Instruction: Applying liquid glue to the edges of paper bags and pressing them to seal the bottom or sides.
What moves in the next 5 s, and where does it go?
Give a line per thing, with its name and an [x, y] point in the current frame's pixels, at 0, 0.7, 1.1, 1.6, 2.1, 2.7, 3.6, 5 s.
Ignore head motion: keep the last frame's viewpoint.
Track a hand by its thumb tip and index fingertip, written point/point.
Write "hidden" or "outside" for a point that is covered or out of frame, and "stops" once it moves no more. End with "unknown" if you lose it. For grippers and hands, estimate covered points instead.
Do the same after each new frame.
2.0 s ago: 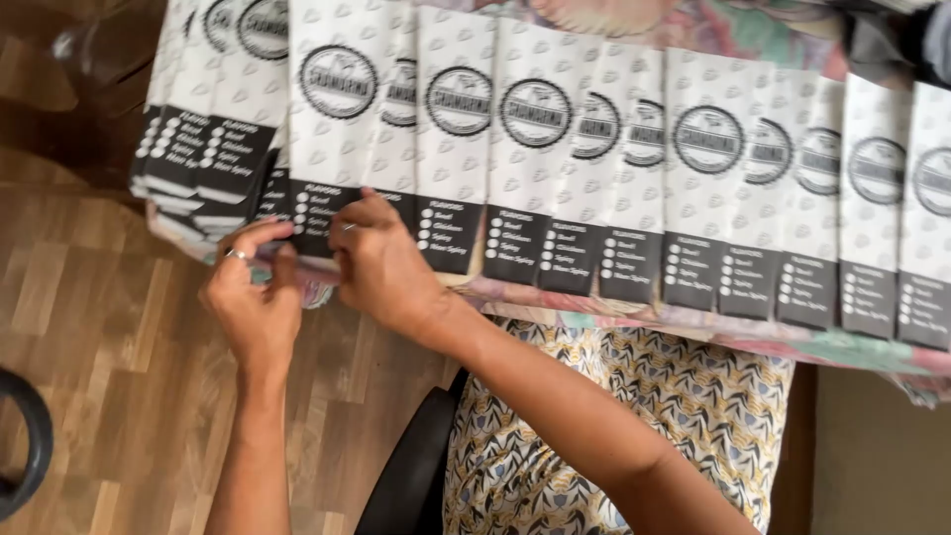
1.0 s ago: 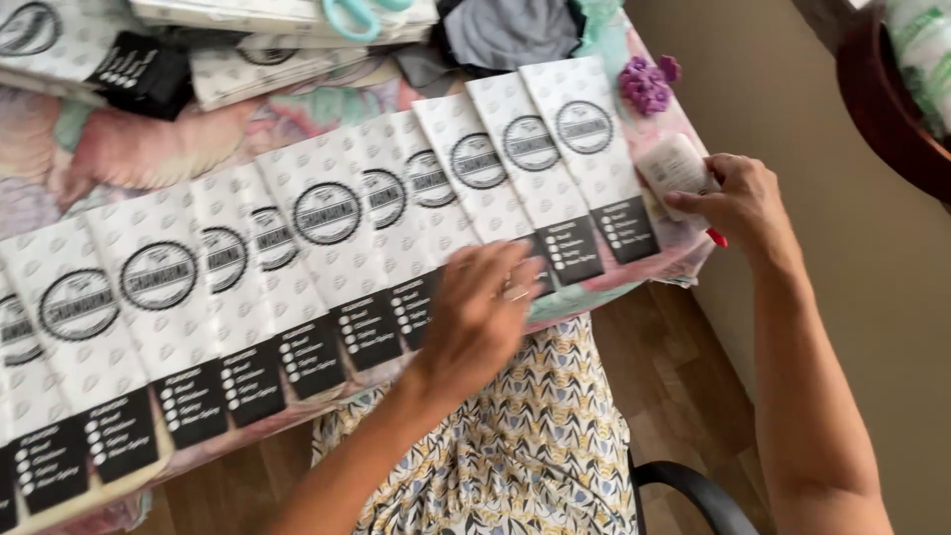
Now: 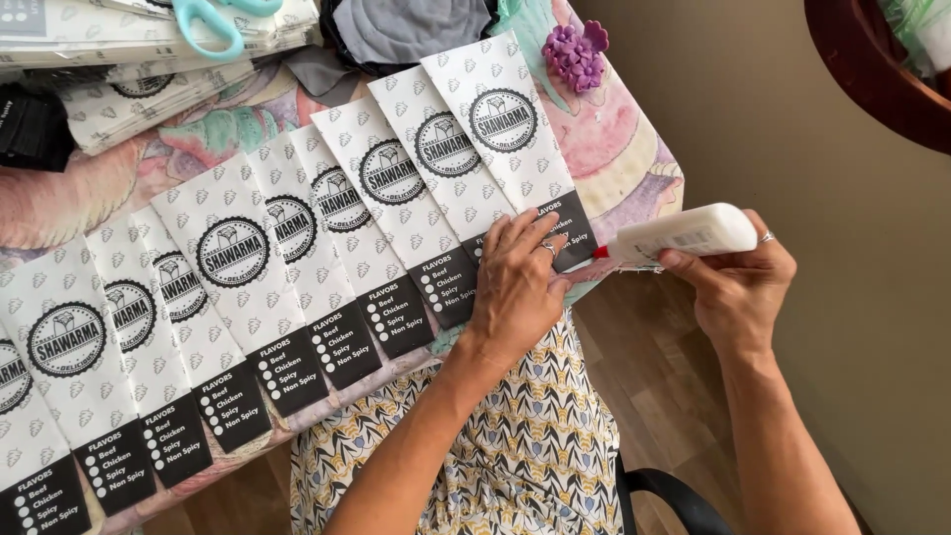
white glue bottle with red tip: [684, 235] [637, 254] [640, 255] [696, 244] [692, 241] [713, 238] [583, 272] [581, 276]
left hand: [561, 280]/[560, 245] [557, 278]/[556, 238] [562, 279]/[557, 238] [572, 262]/[564, 241] [548, 260]/[563, 244] [540, 256]/[558, 236] [508, 306]/[511, 273] [510, 276]/[516, 264]
right hand: [664, 258]/[697, 237] [621, 277]/[653, 268] [626, 278]/[665, 259] [681, 263]/[726, 231] [676, 256]/[718, 242] [705, 243]/[732, 260] [580, 286]/[608, 259] [582, 295]/[613, 257]

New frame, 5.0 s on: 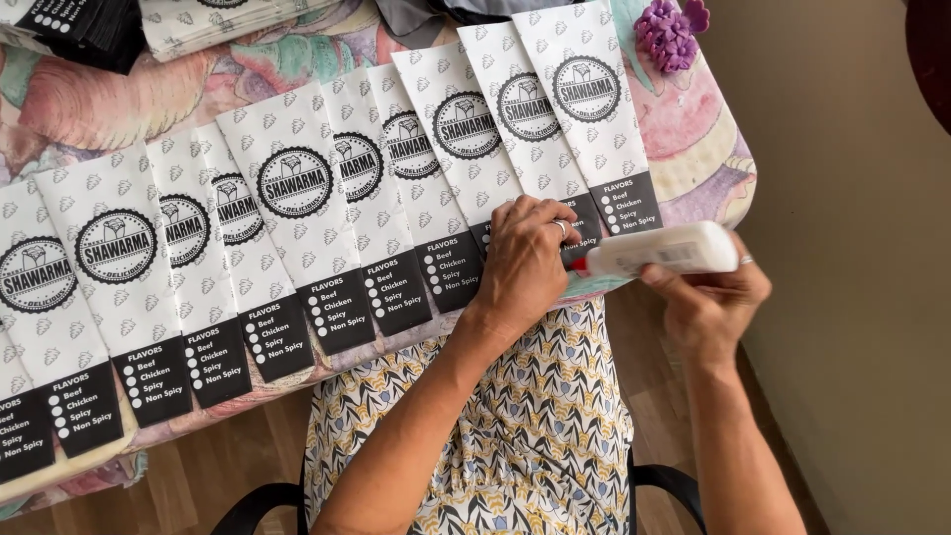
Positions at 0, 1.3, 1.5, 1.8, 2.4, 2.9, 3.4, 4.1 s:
white glue bottle with red tip: [664, 251] [611, 257] [618, 255] [623, 254] [606, 259] [612, 259] [604, 255] [575, 266]
left hand: [564, 251]/[573, 239] [509, 296]/[514, 263] [509, 295]/[514, 264] [519, 288]/[516, 264] [499, 272]/[514, 256] [494, 268]/[515, 269] [455, 288]/[458, 286] [462, 317]/[458, 285]
right hand: [647, 275]/[682, 242] [584, 276]/[617, 247] [593, 275]/[626, 248] [601, 277]/[636, 250] [595, 283]/[618, 256] [591, 280]/[623, 252] [585, 278]/[621, 244] [558, 292]/[587, 255]

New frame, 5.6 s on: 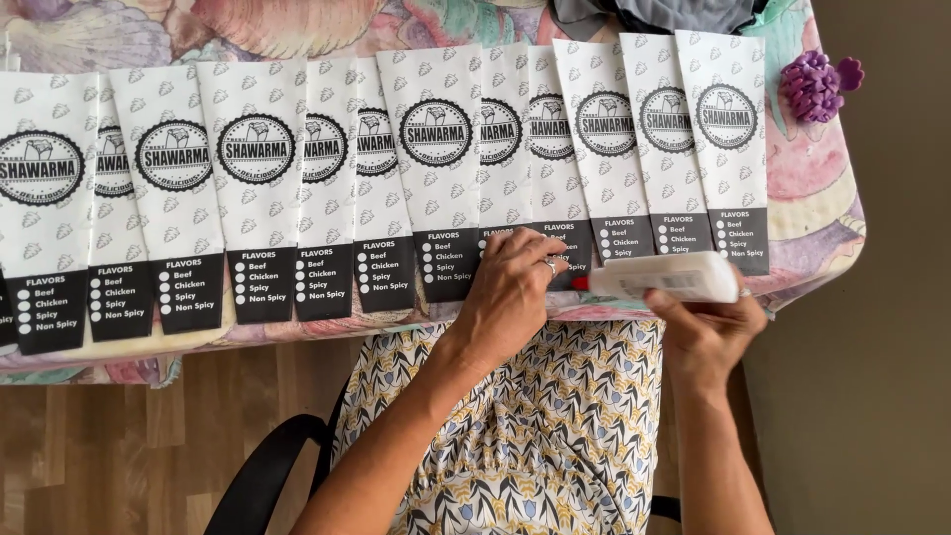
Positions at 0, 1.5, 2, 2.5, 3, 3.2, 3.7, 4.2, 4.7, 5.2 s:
white glue bottle with red tip: [666, 278] [577, 281] [605, 282] [624, 279] [651, 279] [620, 276] [524, 274] [532, 275] [559, 274] [573, 273]
left hand: [549, 281]/[557, 274] [507, 311]/[509, 277] [502, 286]/[513, 275] [488, 282]/[512, 278] [478, 281]/[515, 261] [446, 270]/[452, 269] [452, 312]/[452, 282] [452, 313]/[451, 281] [454, 291]/[455, 275] [445, 286]/[455, 279]
right hand: [645, 297]/[685, 271] [564, 305]/[591, 270] [590, 305]/[622, 271] [610, 299]/[640, 268] [639, 295]/[659, 288] [608, 297]/[632, 287] [516, 295]/[533, 265] [520, 295]/[539, 264] [548, 299]/[574, 264] [559, 295]/[585, 261]

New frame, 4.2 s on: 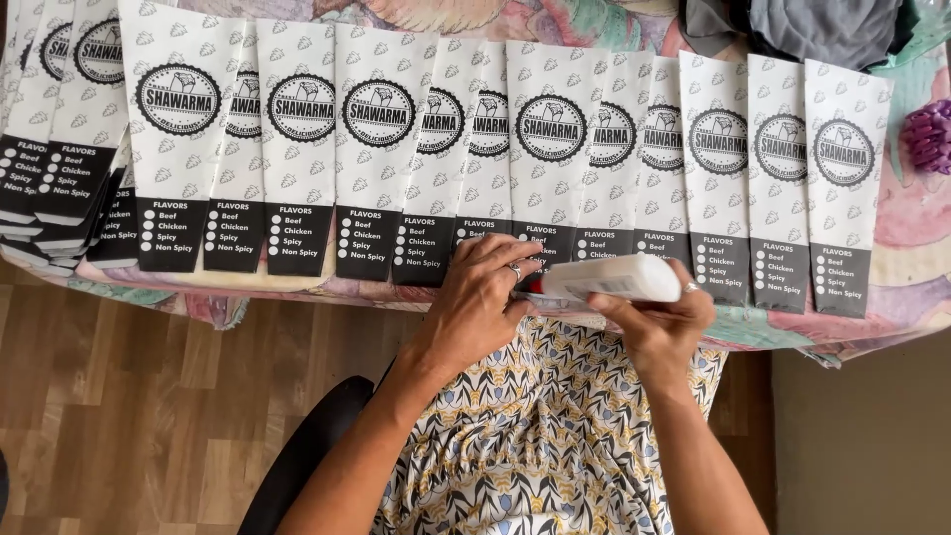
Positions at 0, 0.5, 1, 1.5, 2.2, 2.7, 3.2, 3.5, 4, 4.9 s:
white glue bottle with red tip: [612, 279] [639, 283] [649, 286] [668, 280] [571, 270] [587, 269] [604, 272] [565, 277] [566, 273] [535, 256]
left hand: [525, 303]/[531, 272] [530, 283]/[534, 267] [520, 277]/[531, 271] [527, 277]/[537, 273] [469, 292]/[479, 269] [470, 294]/[480, 265] [479, 281]/[480, 266] [470, 281]/[481, 268] [450, 272]/[483, 268] [420, 275]/[425, 259]
right hand: [596, 297]/[622, 270] [622, 306]/[657, 276] [630, 305]/[664, 275] [655, 298]/[694, 268] [560, 295]/[586, 259] [572, 289]/[596, 257] [581, 294]/[618, 262] [551, 298]/[574, 272] [555, 290]/[575, 262] [524, 279]/[547, 245]

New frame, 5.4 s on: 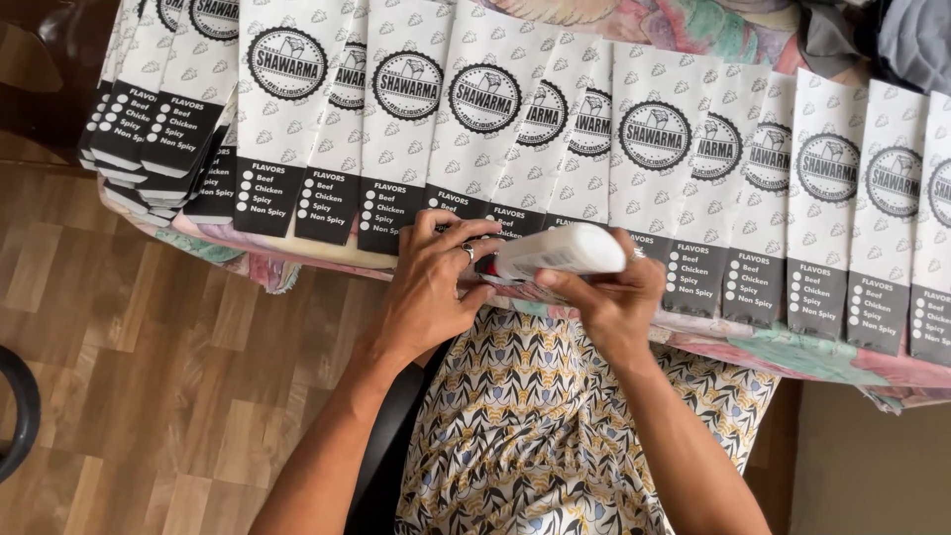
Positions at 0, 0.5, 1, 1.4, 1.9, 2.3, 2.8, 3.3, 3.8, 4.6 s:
white glue bottle with red tip: [560, 253] [560, 252] [582, 266] [597, 272] [633, 265] [610, 250] [562, 236] [504, 237] [505, 235] [552, 237]
left hand: [486, 292]/[496, 257] [487, 289]/[498, 253] [491, 270]/[502, 251] [470, 267]/[500, 253] [471, 263]/[498, 252] [430, 250]/[434, 242] [444, 256]/[448, 248] [427, 281]/[443, 250] [425, 283]/[443, 247] [433, 275]/[445, 247]
right hand: [548, 280]/[570, 249] [554, 278]/[574, 247] [571, 294]/[599, 263] [587, 290]/[608, 263] [621, 282]/[653, 251] [592, 272]/[629, 231] [544, 261]/[577, 224] [497, 263]/[517, 233] [498, 263]/[516, 225] [536, 264]/[568, 226]

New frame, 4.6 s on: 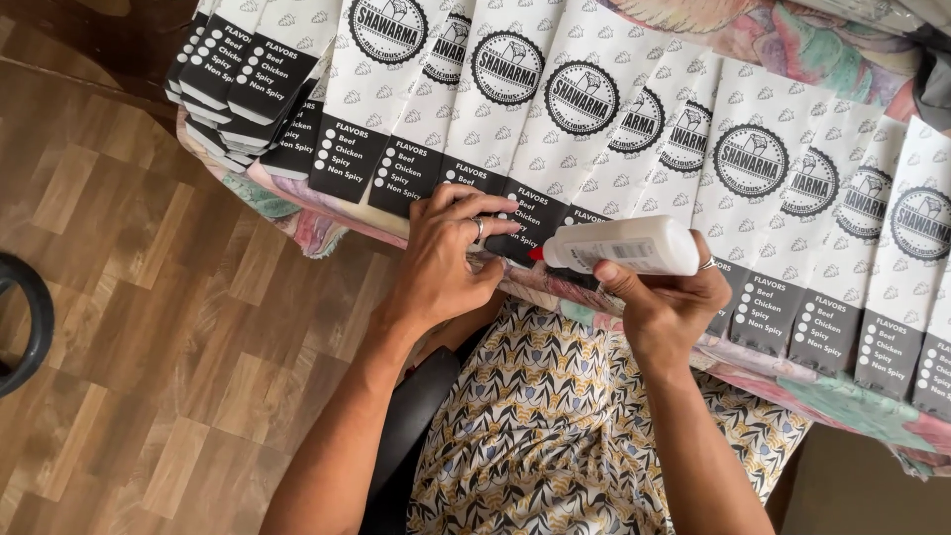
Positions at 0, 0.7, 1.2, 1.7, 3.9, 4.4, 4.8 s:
white glue bottle with red tip: [623, 247] [699, 277] outside hidden hidden [641, 262] [621, 250]
left hand: [495, 266]/[513, 240] [499, 265]/[516, 236] [497, 271]/[513, 239] [495, 265]/[519, 243] [481, 244]/[514, 239] [497, 251]/[520, 236] [497, 249]/[516, 235]
right hand: [601, 272]/[642, 238] [681, 290]/[711, 215] outside unknown

